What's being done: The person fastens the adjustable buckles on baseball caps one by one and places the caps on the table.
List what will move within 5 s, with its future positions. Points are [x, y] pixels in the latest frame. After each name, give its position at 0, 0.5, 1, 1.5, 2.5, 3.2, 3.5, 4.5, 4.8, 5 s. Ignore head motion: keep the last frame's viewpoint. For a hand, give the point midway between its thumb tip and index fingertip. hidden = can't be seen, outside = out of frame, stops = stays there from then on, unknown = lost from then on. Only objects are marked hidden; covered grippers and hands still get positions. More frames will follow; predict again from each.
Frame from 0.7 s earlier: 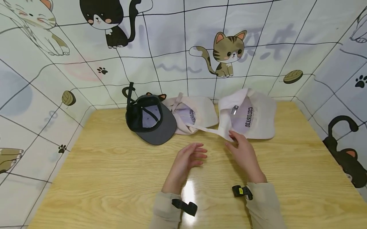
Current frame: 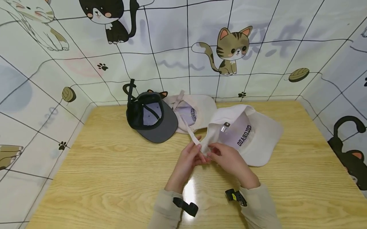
white baseball cap: [242, 134] [238, 136] [239, 136] [239, 138] [198, 119] [205, 126] [203, 128] [199, 129] stops
left hand: [203, 142] [203, 146] [210, 152] [217, 159] [179, 139] [185, 139] [184, 140] [182, 138] [179, 137] [177, 136]
right hand: [210, 150] [216, 137] [238, 128] [247, 123] [228, 136] [226, 142] [222, 146] [206, 160] [205, 156] [205, 156]

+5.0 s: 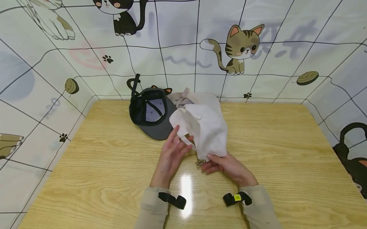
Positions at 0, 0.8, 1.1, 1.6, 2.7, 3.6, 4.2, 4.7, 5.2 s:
left hand: [180, 134] [205, 151] [206, 154] [203, 152] stops
right hand: [208, 156] [212, 147] [208, 152] [209, 150] [211, 147] stops

